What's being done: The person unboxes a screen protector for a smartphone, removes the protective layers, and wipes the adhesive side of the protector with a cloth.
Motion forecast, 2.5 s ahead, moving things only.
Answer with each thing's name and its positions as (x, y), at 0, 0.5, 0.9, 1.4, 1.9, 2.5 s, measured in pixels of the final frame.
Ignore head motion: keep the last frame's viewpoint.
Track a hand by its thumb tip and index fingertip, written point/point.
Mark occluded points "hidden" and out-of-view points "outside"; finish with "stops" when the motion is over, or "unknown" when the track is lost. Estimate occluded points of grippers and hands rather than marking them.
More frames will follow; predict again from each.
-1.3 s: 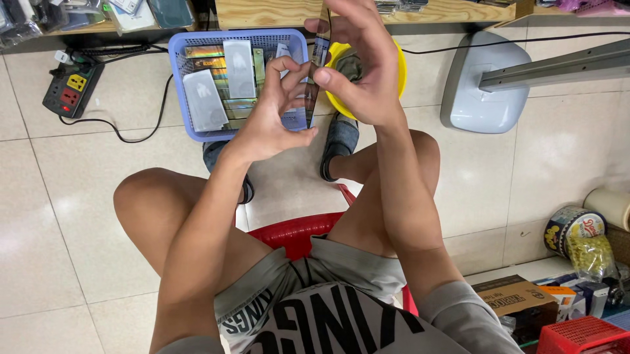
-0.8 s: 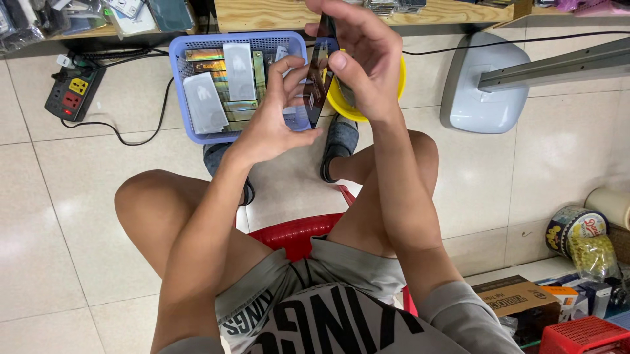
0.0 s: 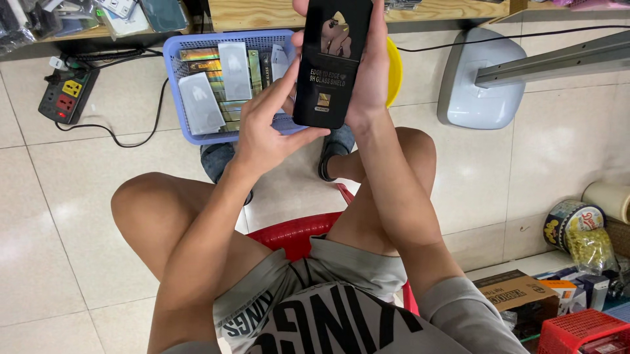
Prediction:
left hand: (329, 128)/(295, 63) (327, 122)/(296, 74) stops
right hand: (380, 3)/(297, 4) (391, 14)/(296, 19) (383, 13)/(294, 23) (376, 14)/(293, 21) (372, 13)/(311, 14) (379, 10)/(302, 12)

